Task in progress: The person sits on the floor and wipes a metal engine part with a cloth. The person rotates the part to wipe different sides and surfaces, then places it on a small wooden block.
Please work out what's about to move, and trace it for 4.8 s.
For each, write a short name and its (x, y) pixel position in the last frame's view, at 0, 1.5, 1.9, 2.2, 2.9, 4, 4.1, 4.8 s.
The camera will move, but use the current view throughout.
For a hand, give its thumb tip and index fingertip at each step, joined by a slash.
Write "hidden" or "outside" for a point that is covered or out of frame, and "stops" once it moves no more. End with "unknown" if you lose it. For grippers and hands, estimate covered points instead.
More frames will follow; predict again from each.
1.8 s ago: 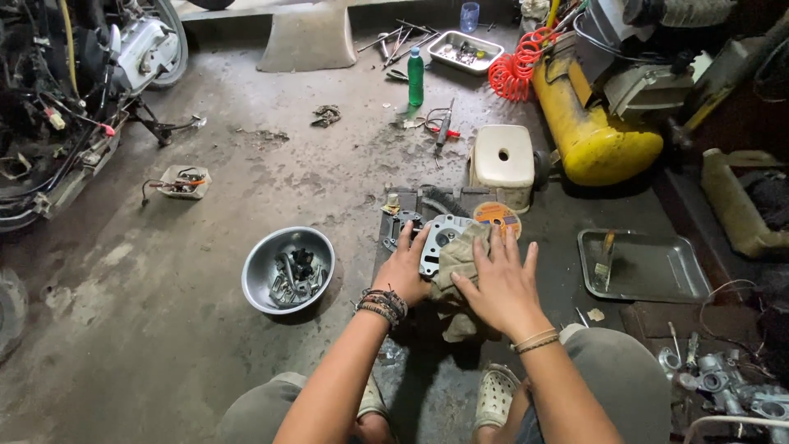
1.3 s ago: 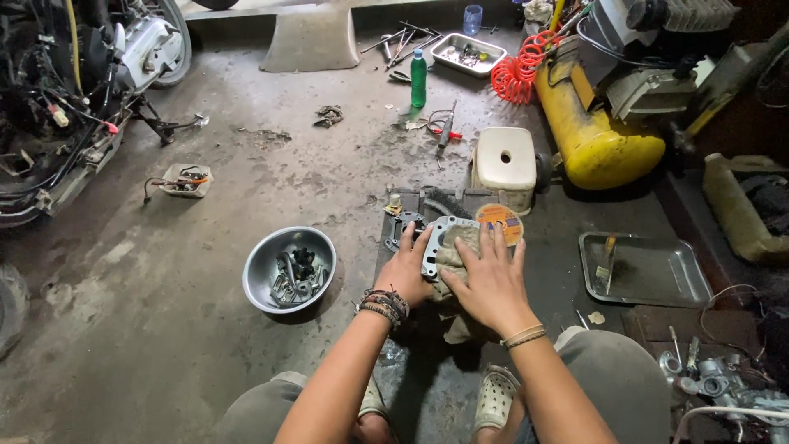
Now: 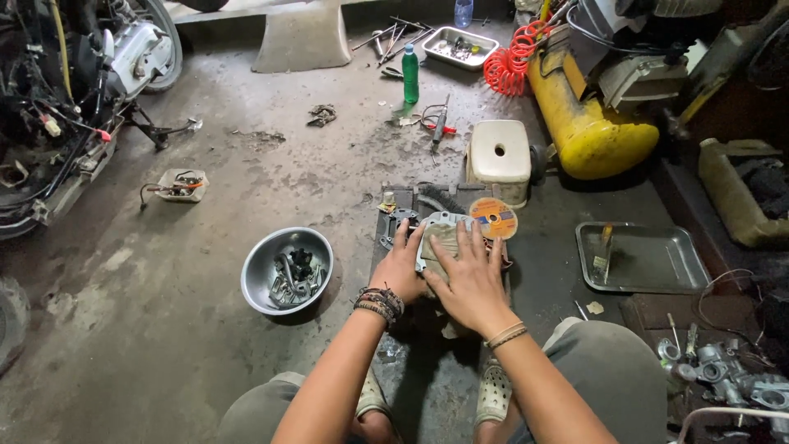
silver metal cylinder head: (444, 241) (446, 240) (445, 241) (443, 241) (444, 248) (444, 246) (440, 240) (419, 236)
dirty beige cloth: (446, 253) (439, 259) (453, 270) (455, 277) (542, 281) (549, 276) (546, 275) (535, 276)
left hand: (424, 278)/(426, 224) (419, 275)/(424, 222) (428, 282)/(424, 222) (437, 284)/(423, 223) (440, 291)/(419, 219) (472, 280)/(438, 217) (461, 272)/(425, 214) (431, 259)/(398, 213)
right hand: (423, 273)/(430, 243) (413, 285)/(418, 257) (440, 298)/(442, 279) (452, 282)/(459, 272) (640, 224)/(634, 219) (618, 225)/(624, 211) (615, 226)/(620, 212) (584, 227)/(588, 214)

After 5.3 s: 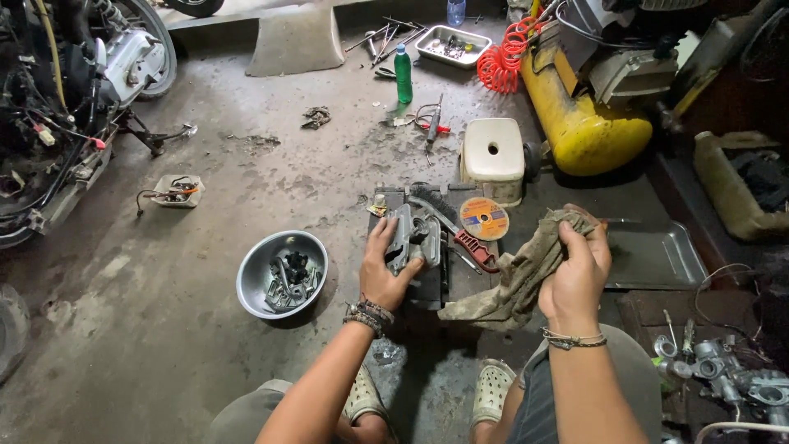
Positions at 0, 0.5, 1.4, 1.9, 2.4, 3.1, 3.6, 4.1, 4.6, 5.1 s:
silver metal cylinder head: (413, 241) (424, 250) (418, 247) (426, 246) (420, 245) (421, 246) (423, 242) (424, 244) (411, 296) (423, 275)
dirty beige cloth: (528, 271) (518, 268) (464, 260) (483, 262) (463, 255) (475, 266) (489, 280) (485, 283) (467, 343) (475, 318)
left hand: (424, 262)/(396, 218) (440, 274)/(406, 226) (444, 278)/(410, 229) (443, 278)/(408, 228) (439, 278)/(410, 226) (439, 279)/(412, 227) (441, 275)/(410, 227) (439, 275)/(409, 227) (434, 345)/(401, 288) (449, 326)/(410, 266)
right hand: (571, 226)/(575, 208) (541, 232)/(544, 213) (446, 279)/(437, 240) (503, 240)/(498, 208) (424, 302)/(442, 256) (417, 292)/(445, 241) (414, 285)/(442, 238) (421, 304)/(445, 252) (446, 355)/(452, 320) (479, 315)/(473, 292)

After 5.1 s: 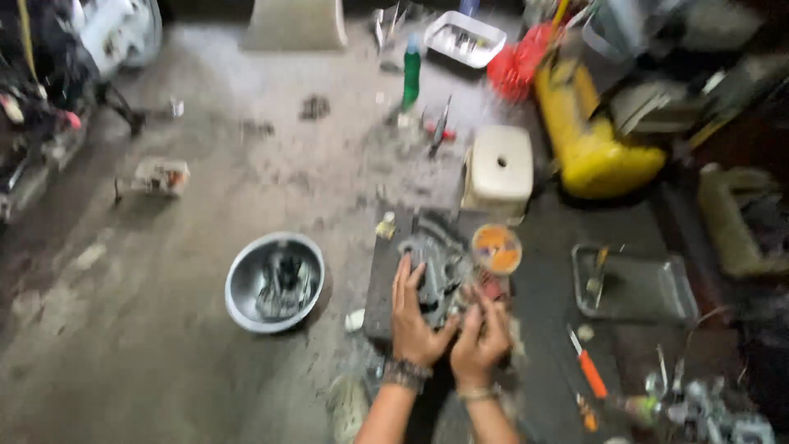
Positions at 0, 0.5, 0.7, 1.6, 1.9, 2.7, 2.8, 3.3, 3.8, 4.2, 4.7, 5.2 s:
silver metal cylinder head: (435, 271) (423, 246) (425, 241) (423, 239) (428, 239) stops
dirty beige cloth: (475, 311) (473, 283) (472, 274) (474, 272) (485, 290) (468, 253) (463, 254) (460, 256) (458, 251) (456, 233) (457, 247) (470, 245)
left hand: (457, 314)/(424, 263) (439, 267)/(411, 226) (440, 266)/(413, 225) (440, 263)/(413, 223) (439, 268)/(415, 226) (441, 267)/(414, 232) stops
right hand: (479, 308)/(474, 289) (443, 267)/(445, 247) (442, 267)/(448, 246) (426, 265)/(447, 232) (427, 273)/(448, 240) (446, 266)/(443, 234) (450, 277)/(448, 246) (453, 287)/(450, 259) (449, 253)/(450, 227) (447, 244)/(454, 219) (450, 252)/(456, 224) (470, 235)/(465, 219)

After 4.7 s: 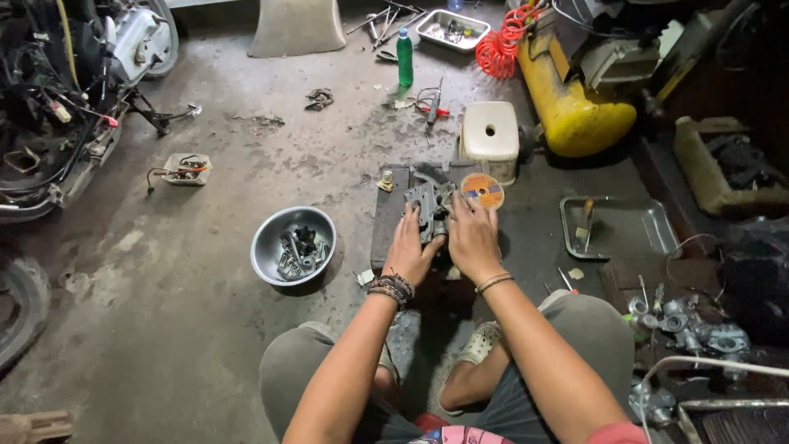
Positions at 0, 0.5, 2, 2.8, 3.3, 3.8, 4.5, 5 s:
dirty beige cloth: (460, 216) (472, 211) (460, 229) (475, 238) (472, 230) (460, 227) (455, 223) (478, 242)
left hand: (445, 236)/(418, 205) (444, 236)/(417, 205) (443, 237)/(418, 207) (437, 240)/(422, 203) (428, 245)/(421, 205) (426, 245)/(419, 204) (428, 246)/(416, 206) (439, 241)/(417, 207)
right hand: (453, 221)/(457, 192) (471, 201)/(466, 186) (452, 207)/(451, 193) (442, 252)/(443, 227) (430, 245)/(429, 218) (434, 251)/(431, 222) (435, 249)/(432, 227) (493, 221)/(484, 211)

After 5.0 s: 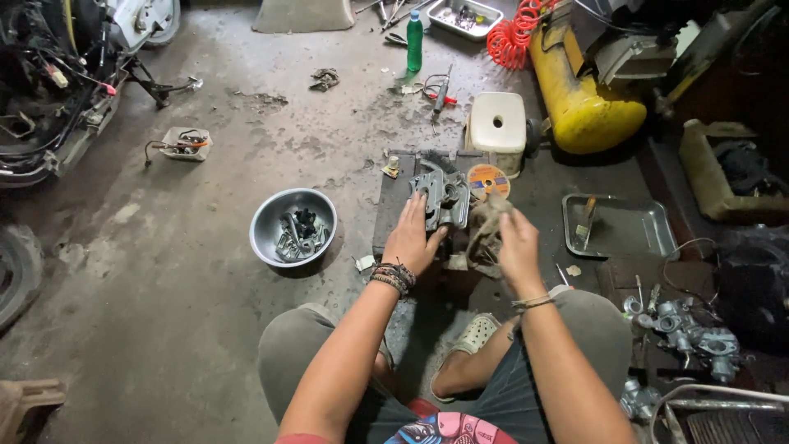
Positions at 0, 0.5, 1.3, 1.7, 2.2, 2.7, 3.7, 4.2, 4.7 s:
dirty beige cloth: (485, 233) (482, 225) (460, 206) (467, 215) (463, 210) (462, 218) (465, 224) (480, 251) (463, 252)
left hand: (445, 230)/(424, 195) (446, 230)/(425, 194) (446, 230)/(424, 195) (445, 229)/(425, 195) (445, 229)/(425, 195) (445, 230)/(425, 195) (446, 232)/(427, 196) (447, 228)/(424, 196) (417, 217)/(417, 204)
right hand: (501, 213)/(493, 202) (497, 203)/(493, 195) (468, 181)/(465, 174) (476, 169)/(467, 163) (455, 192)/(453, 176) (453, 200)/(436, 176) (469, 200)/(451, 193) (472, 196)/(469, 189) (465, 235)/(467, 215)

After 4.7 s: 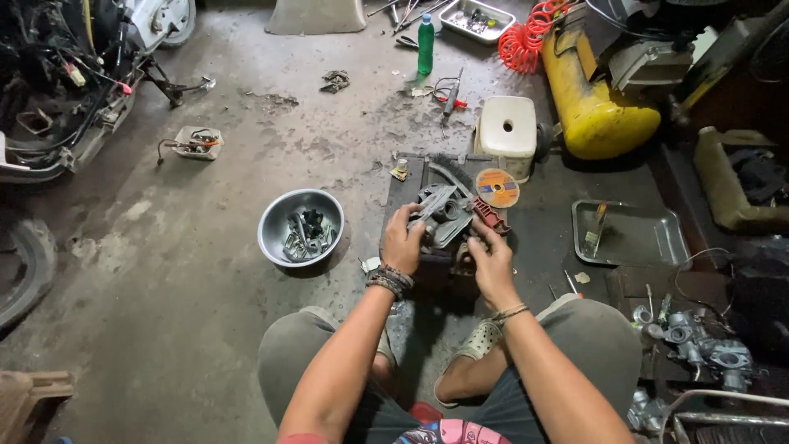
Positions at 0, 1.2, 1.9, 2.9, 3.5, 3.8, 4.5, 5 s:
silver metal cylinder head: (441, 216) (426, 218) (416, 224) (415, 214) (429, 219) stops
dirty beige cloth: (469, 257) (477, 258) (479, 265) (456, 237) (443, 260) (457, 261) (439, 249) (456, 256)
left hand: (423, 221)/(424, 208) (393, 210)/(393, 198) (390, 209)/(387, 206) (396, 203)/(392, 205) (415, 206)/(403, 200) (412, 206)/(400, 202) stops
right hand: (472, 240)/(474, 220) (438, 265)/(446, 239) (477, 285)/(483, 257) (411, 252)/(410, 228) (448, 245)/(432, 241) (468, 249)/(456, 235) (431, 270)/(426, 237) (452, 255)/(459, 221)

